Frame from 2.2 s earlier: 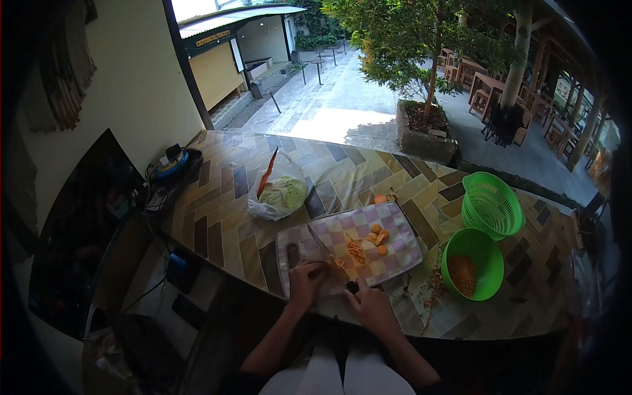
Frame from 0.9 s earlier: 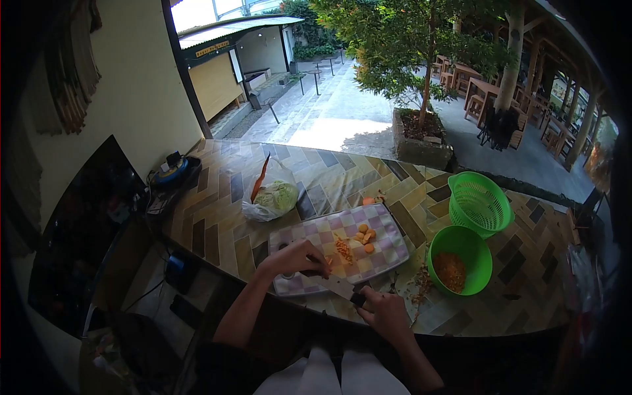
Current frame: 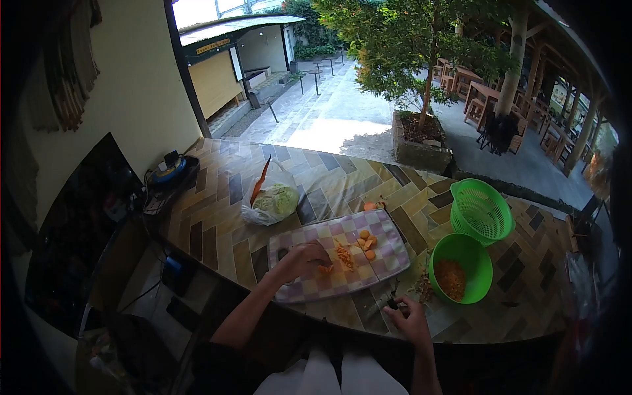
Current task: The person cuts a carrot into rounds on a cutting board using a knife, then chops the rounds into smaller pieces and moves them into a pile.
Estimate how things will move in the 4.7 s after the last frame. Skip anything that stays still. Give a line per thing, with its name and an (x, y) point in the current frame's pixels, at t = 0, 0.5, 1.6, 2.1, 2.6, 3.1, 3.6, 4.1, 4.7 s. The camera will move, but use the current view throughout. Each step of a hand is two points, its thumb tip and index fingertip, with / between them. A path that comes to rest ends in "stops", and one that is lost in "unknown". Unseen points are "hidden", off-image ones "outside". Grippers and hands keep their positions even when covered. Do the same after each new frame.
kitchen knife with black handle: (373, 279) (366, 279) (354, 290) (360, 293) (355, 293) (349, 296) (348, 294) (343, 293) (338, 294)
small bunch of carrot slices: (325, 269) (326, 268) (322, 273) (323, 273) (322, 277) (321, 277) (321, 277) (320, 274) (315, 277)
left hand: (323, 266)/(330, 263) (320, 268)/(331, 262) (317, 272)/(321, 264) (320, 278)/(327, 270) (317, 281)/(320, 273) (319, 278)/(320, 271) (314, 280)/(321, 271) stops
right hand: (385, 310)/(392, 307) (379, 314)/(386, 309) (369, 319)/(376, 313) (373, 322)/(381, 316) (370, 323)/(377, 318) (364, 323)/(372, 320) (361, 324)/(369, 321) (355, 323)/(364, 320) (347, 324)/(357, 321)

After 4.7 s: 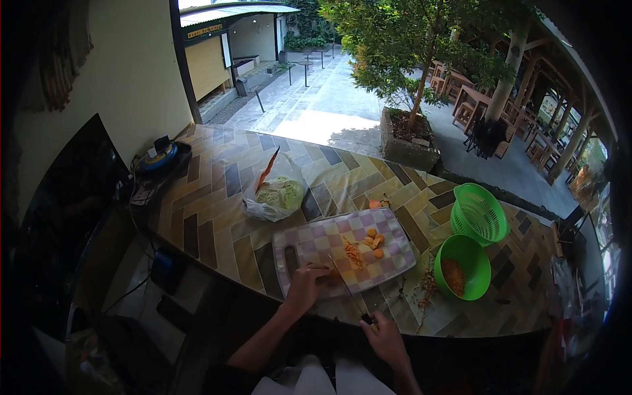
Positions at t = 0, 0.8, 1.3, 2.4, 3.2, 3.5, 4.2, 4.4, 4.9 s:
kitchen knife with black handle: (352, 293) (347, 290) (351, 287) (352, 286) (351, 286) (349, 285) (346, 284) (344, 283) (339, 270)
right hand: (362, 323)/(370, 320) (358, 320)/(364, 318) (365, 314)/(369, 312) (364, 315)/(369, 313) (364, 313)/(369, 311) (368, 309)/(372, 309) (360, 311)/(366, 312) (360, 309)/(367, 310) (353, 296)/(357, 295)

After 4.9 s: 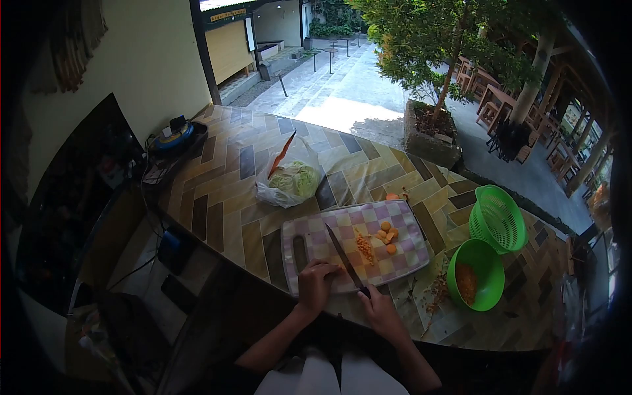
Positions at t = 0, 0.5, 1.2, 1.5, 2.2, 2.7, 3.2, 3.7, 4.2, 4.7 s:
kitchen knife with black handle: (349, 265) (341, 270) (343, 271) (341, 269) (340, 270) (342, 266) (341, 263) (336, 268) stops
right hand: (360, 293)/(364, 293) (350, 298)/(361, 298) (352, 299)/(359, 298) (347, 294)/(357, 294) (349, 296)/(356, 297) (350, 293)/(359, 293) (350, 288)/(357, 291) (346, 291)/(355, 290) stops

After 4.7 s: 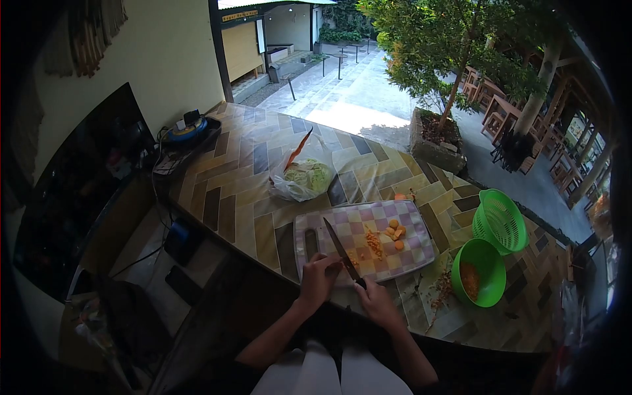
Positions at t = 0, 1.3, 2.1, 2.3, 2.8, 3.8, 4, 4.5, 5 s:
kitchen knife with black handle: (346, 260) (353, 264) (350, 267) (348, 267) (349, 264) (368, 263) (369, 257) (373, 261) (369, 281)
small bunch of carrot slices: (350, 261) (352, 258) (351, 261) (351, 261) (352, 260) (354, 262) (359, 261) (356, 262) (363, 259)
left hand: (340, 267)/(340, 259) (339, 267)/(345, 258) (340, 266)/(340, 260) (339, 266)/(339, 260) (338, 268)/(339, 262) (353, 263)/(348, 256) (375, 277)/(375, 269) (353, 271)/(349, 264) (375, 270)/(346, 223)
right hand: (356, 284)/(361, 286) (363, 290)/(367, 291) (361, 294)/(366, 294) (357, 294)/(362, 295) (355, 289)/(362, 291) (374, 289)/(373, 299) (376, 289)/(374, 299) (377, 294)/(385, 292) (378, 309)/(388, 299)

